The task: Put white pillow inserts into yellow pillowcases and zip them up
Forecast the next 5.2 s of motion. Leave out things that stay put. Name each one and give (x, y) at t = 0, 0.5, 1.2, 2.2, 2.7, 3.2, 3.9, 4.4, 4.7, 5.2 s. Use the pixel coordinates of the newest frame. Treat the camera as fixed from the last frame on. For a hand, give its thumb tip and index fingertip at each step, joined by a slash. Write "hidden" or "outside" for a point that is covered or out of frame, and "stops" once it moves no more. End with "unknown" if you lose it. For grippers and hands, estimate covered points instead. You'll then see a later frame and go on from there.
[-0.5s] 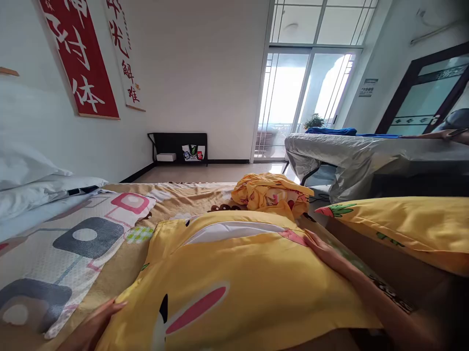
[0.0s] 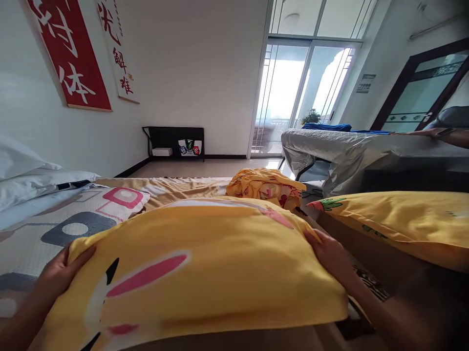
yellow rabbit-print pillowcase: (202, 268) (214, 274) (222, 257) (226, 265) (226, 250) (216, 244) stops
white pillow insert: (209, 204) (203, 238) (182, 254) (205, 241) (201, 249) (197, 256) (197, 256) (195, 258) (201, 255) (199, 257)
left hand: (105, 246)/(100, 249) (128, 258)/(137, 238) (218, 239)/(218, 223) (268, 232)/(268, 231) unknown

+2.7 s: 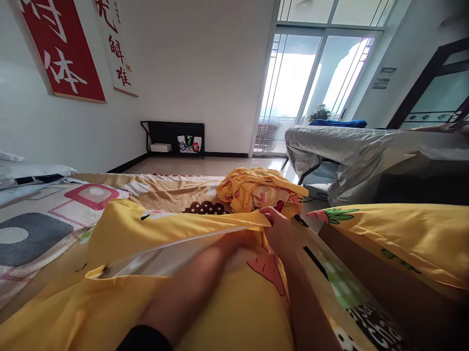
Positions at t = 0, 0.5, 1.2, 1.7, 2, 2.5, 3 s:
yellow rabbit-print pillowcase: (187, 278) (181, 264) stops
white pillow insert: (159, 270) (157, 277) (156, 277) (155, 279) stops
right hand: (260, 224)/(255, 216) (265, 236)/(254, 227) (258, 227)/(252, 220) (262, 233)/(252, 228) (258, 232)/(247, 217) (258, 231)/(249, 221) (261, 232)/(253, 223)

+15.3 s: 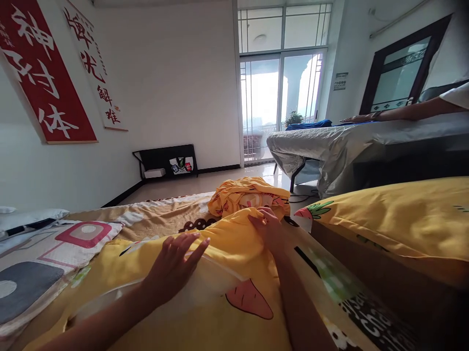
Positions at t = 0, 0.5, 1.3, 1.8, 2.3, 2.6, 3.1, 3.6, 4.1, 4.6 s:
yellow rabbit-print pillowcase: (187, 283) (182, 287) outside outside hidden outside outside outside outside outside
white pillow insert: (117, 298) (75, 346) outside hidden hidden hidden hidden hidden hidden hidden
left hand: (192, 254)/(205, 245) (164, 327)/(159, 349) (111, 278)/(143, 245) (163, 246)/(171, 239) (179, 238)/(191, 228) (181, 243)/(192, 228) (163, 251)/(183, 237) (124, 281)/(151, 262) (168, 323)/(163, 292) (201, 287)/(187, 272)
right hand: (249, 216)/(250, 217) (258, 214)/(259, 215) (164, 221)/(188, 206) (156, 235)/(186, 223) (162, 229)/(197, 214) (207, 234)/(212, 219) (186, 258)/(198, 231) (178, 319)/(189, 260) (197, 280)/(200, 232) (210, 279)/(206, 237)

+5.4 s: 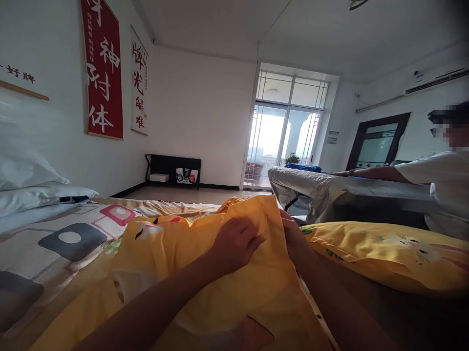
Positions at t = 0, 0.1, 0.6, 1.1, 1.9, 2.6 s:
yellow rabbit-print pillowcase: (209, 283) (209, 282) (210, 283) (210, 287) (232, 271) (209, 262)
white pillow insert: (136, 285) (136, 283) (132, 285) hidden hidden (162, 308)
left hand: (261, 237)/(252, 243) (260, 239)/(250, 247) (260, 237)/(243, 248) (264, 219)/(252, 220) (270, 163)/(256, 168) (240, 159)/(233, 162)
right hand: (265, 221)/(259, 208) (264, 220)/(257, 209) (266, 220)/(265, 210) (262, 217)/(256, 211) (274, 206)/(272, 213) (261, 196)/(260, 193)

